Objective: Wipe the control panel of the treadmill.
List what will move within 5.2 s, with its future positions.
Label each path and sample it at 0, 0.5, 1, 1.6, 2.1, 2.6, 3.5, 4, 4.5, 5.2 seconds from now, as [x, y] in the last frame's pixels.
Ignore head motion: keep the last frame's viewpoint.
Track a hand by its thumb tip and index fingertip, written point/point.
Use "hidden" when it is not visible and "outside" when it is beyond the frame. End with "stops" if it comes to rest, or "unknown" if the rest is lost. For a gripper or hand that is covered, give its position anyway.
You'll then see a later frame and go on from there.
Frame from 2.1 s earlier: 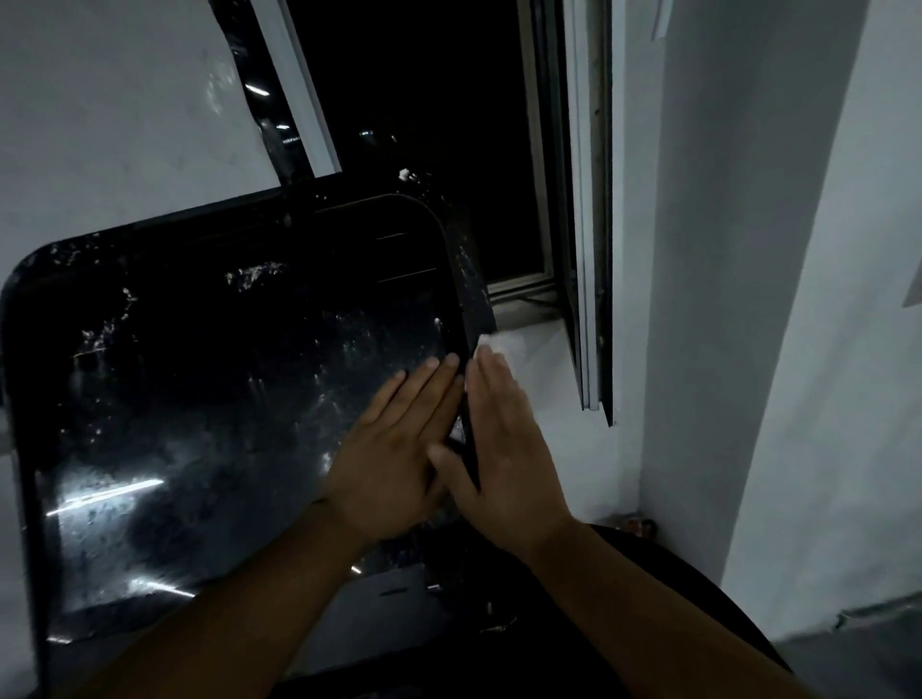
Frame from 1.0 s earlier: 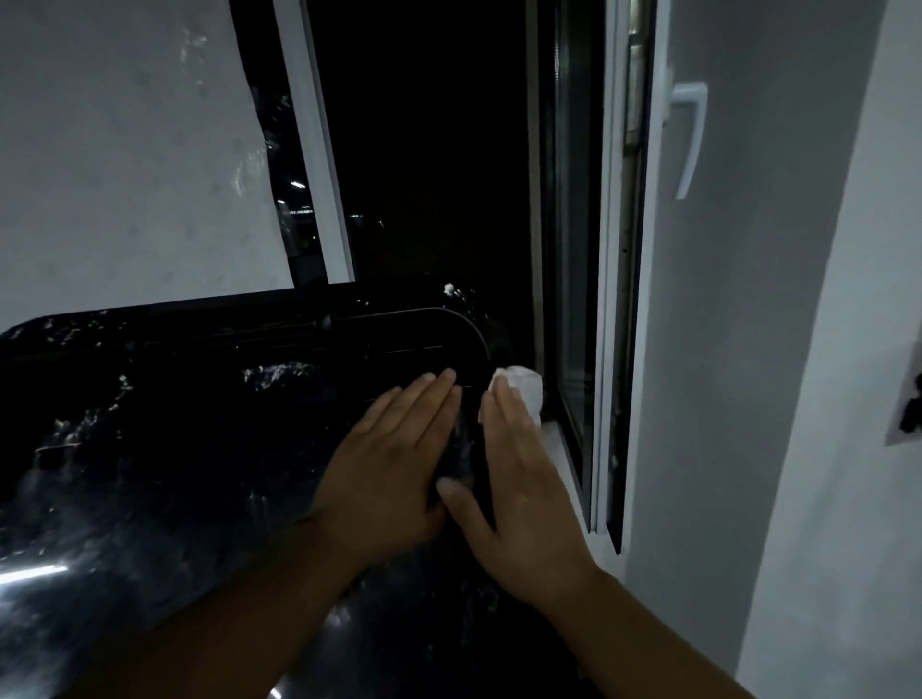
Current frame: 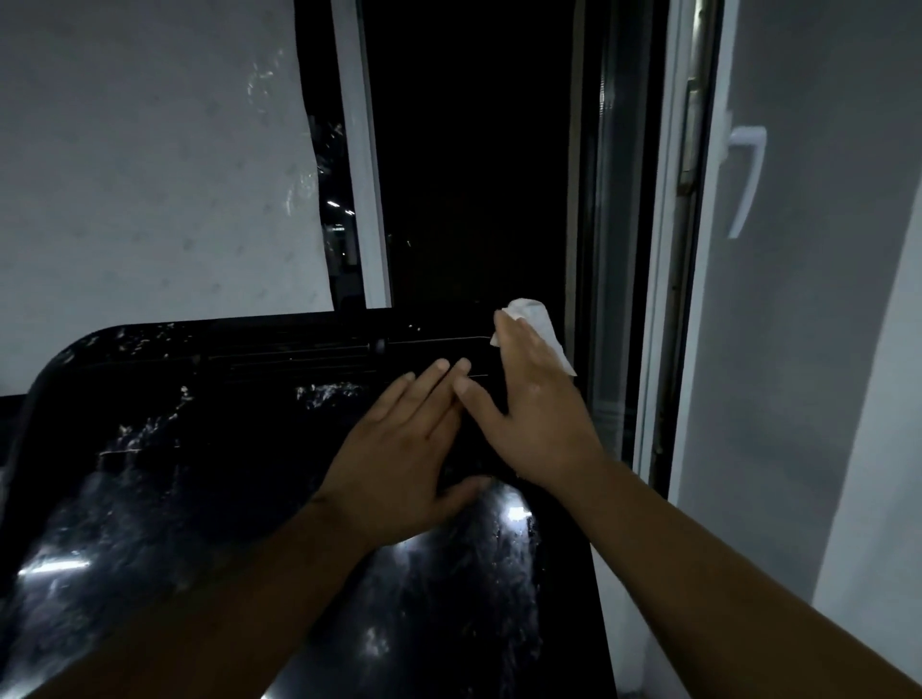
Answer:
white cleaning wipe: [533, 331] [507, 312] [447, 331] [454, 351] [475, 396] [487, 450] [493, 572] [525, 648] outside outside
left hand: [485, 471]/[459, 381] [431, 424]/[398, 340] [400, 402]/[369, 320] [397, 413]/[367, 323] [396, 465]/[389, 404] [397, 466]/[389, 403] [422, 541]/[420, 467] [424, 598]/[423, 516] outside/[427, 632] outside
right hand: [462, 376]/[497, 314] [447, 355]/[484, 306] [409, 379]/[412, 325] [424, 425]/[433, 348] [418, 449]/[454, 386] [437, 512]/[468, 438] [436, 666]/[453, 559] outside/[492, 645] outside outside

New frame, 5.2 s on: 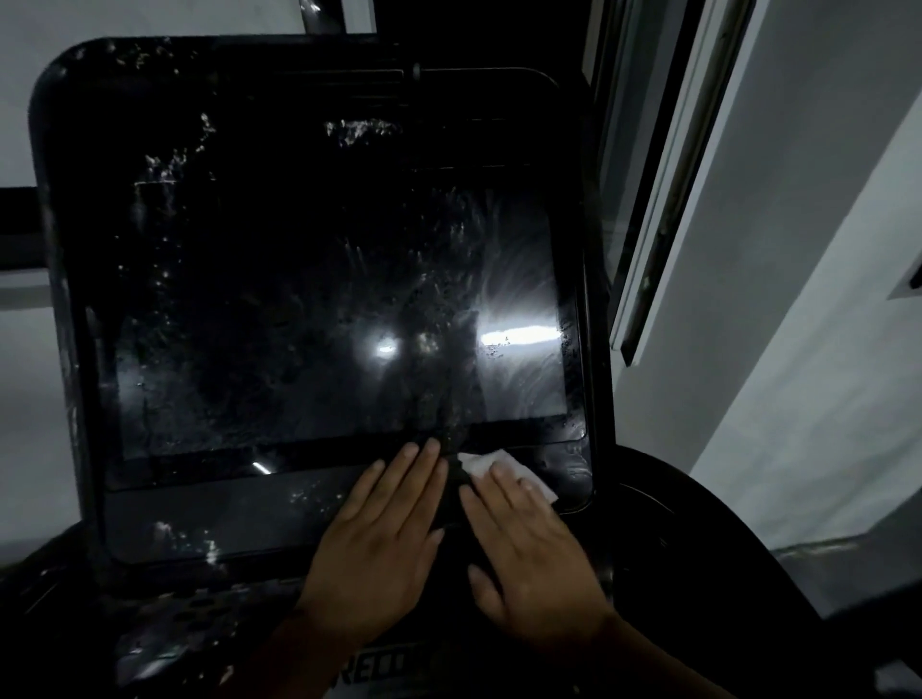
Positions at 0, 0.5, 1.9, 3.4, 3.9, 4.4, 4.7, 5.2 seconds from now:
white cleaning wipe: [506, 474] [497, 414] [361, 507] [293, 470] [184, 532] [170, 521] [172, 503] [169, 569]
left hand: [436, 520]/[432, 458] [409, 510]/[395, 444] [320, 536]/[314, 455] [195, 552]/[175, 466] [169, 556]/[141, 475] [169, 558]/[139, 474] [149, 573]/[119, 489] [137, 571]/[114, 488]
right hand: [469, 560]/[467, 485] [454, 480]/[472, 407] [343, 591]/[348, 507] [277, 558]/[286, 483] [221, 600]/[170, 554] [186, 553]/[183, 507] [164, 594]/[170, 508] [174, 652]/[159, 574]

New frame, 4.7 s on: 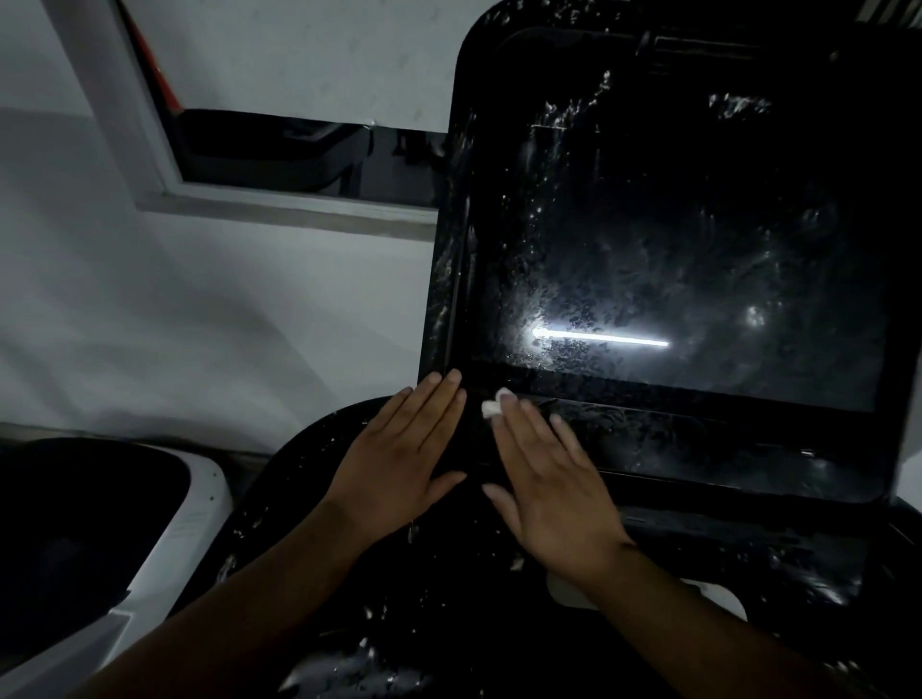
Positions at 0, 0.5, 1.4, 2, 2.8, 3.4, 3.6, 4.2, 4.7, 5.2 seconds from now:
white cleaning wipe: [500, 406] [474, 461] [506, 406] [494, 384] [497, 403] [423, 376] [423, 380] [430, 387] [441, 316] [444, 302]
left hand: [459, 460]/[452, 385] [454, 455]/[451, 382] [451, 470]/[444, 369] [453, 470]/[446, 371] [452, 464]/[444, 371] [441, 455]/[406, 375] [439, 458]/[406, 385] [461, 432]/[423, 376] [470, 365]/[435, 312] [477, 364]/[442, 308]
right hand: [487, 479]/[499, 410] [477, 528]/[466, 462] [498, 458]/[511, 396] [492, 438]/[492, 381] [493, 448]/[498, 393] [437, 414]/[430, 359] [439, 424]/[426, 362] [482, 407]/[481, 350] [487, 362]/[488, 307] [489, 356]/[489, 301]

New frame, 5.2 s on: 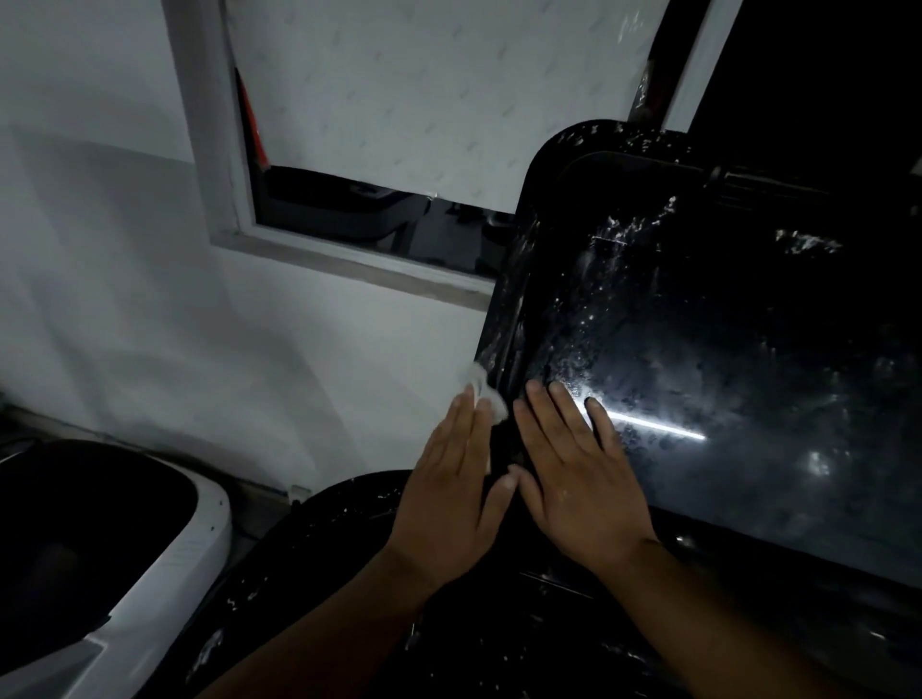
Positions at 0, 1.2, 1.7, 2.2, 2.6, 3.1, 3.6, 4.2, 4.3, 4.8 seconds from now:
white cleaning wipe: [483, 395] [497, 324] [509, 295] [512, 301] [518, 262] [519, 255] [516, 212] [494, 346] [499, 315] [527, 208]
left hand: [508, 466]/[480, 400] [505, 385]/[495, 326] [520, 365]/[511, 306] [516, 365]/[520, 316] [521, 321]/[527, 265] [533, 325]/[533, 269] [543, 263]/[524, 204] [511, 419]/[503, 351] [517, 377]/[509, 314] [545, 277]/[537, 217]
right hand: [521, 457]/[528, 399] [550, 389]/[574, 332] [550, 341]/[568, 289] stops

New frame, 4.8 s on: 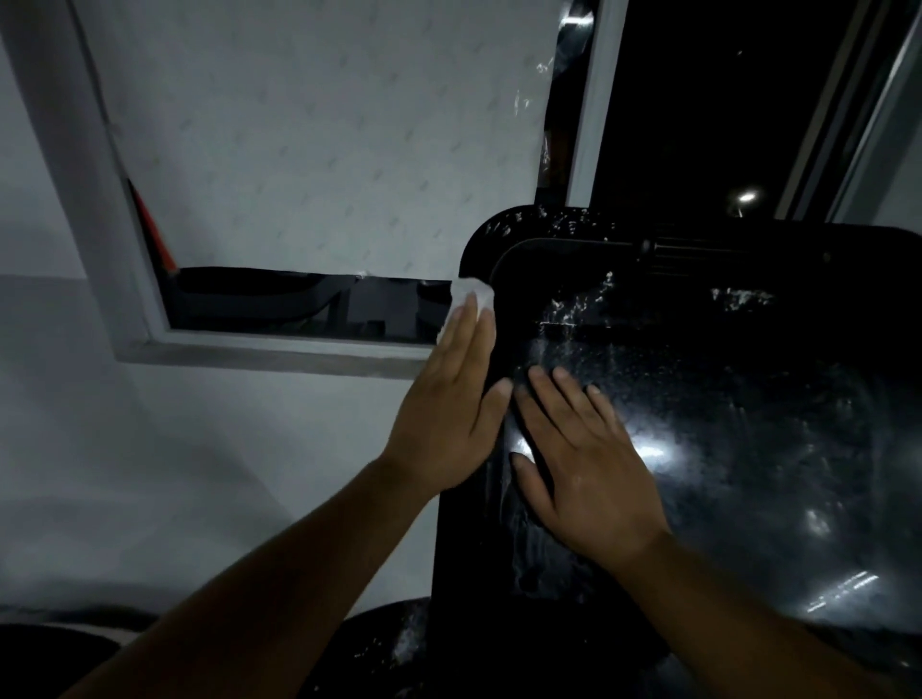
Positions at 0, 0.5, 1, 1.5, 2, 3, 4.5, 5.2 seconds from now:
white cleaning wipe: [468, 306] [473, 269] [507, 227] [545, 213] [585, 212] [539, 223] [584, 299] [565, 323]
left hand: [502, 376]/[480, 312] [501, 323]/[478, 263] [535, 268]/[519, 214] [548, 232]/[566, 180] [502, 252]/[476, 208] [498, 264]/[477, 209] [495, 307]/[481, 244] [493, 320]/[480, 256]
right hand: [522, 448]/[527, 386] [530, 373]/[547, 315] [530, 372]/[544, 316] [600, 253]/[601, 190] [572, 229]/[597, 240] [521, 254]/[535, 221] [553, 339]/[567, 295] [562, 347]/[551, 318]

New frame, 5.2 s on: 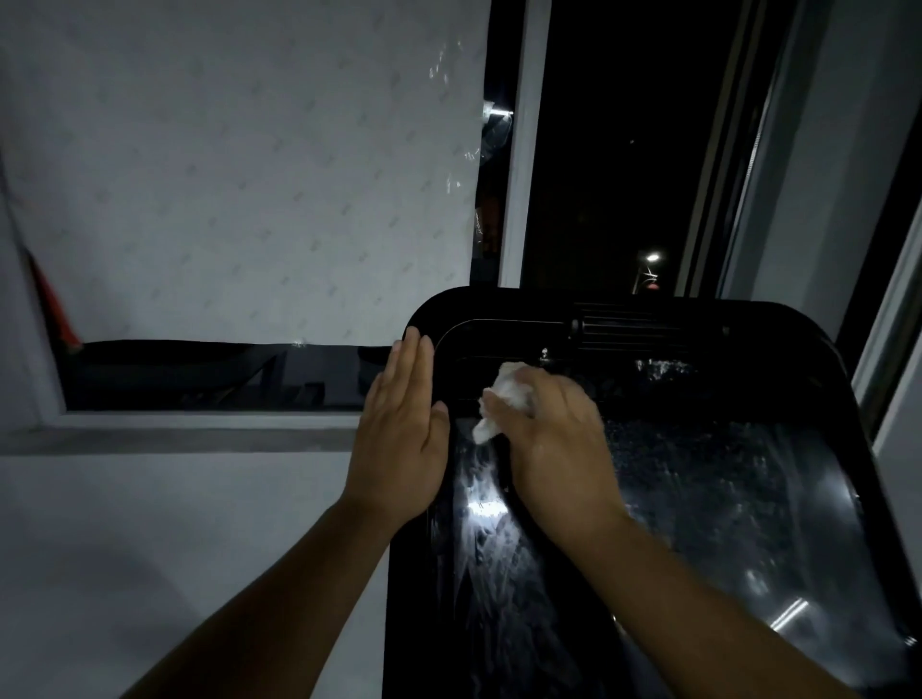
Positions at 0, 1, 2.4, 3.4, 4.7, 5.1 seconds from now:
white cleaning wipe: [507, 399] [544, 352] [543, 361] [539, 374] [677, 379] [691, 374]
left hand: [437, 400]/[421, 337] [439, 399]/[425, 334] [457, 388]/[433, 326] [448, 398]/[433, 325] [580, 444]/[570, 391] [588, 446]/[571, 393]
right hand: [506, 423]/[494, 394] [511, 397]/[522, 360] [513, 403]/[530, 362] [529, 423]/[530, 383] [663, 417]/[662, 374] [672, 394]/[668, 369]

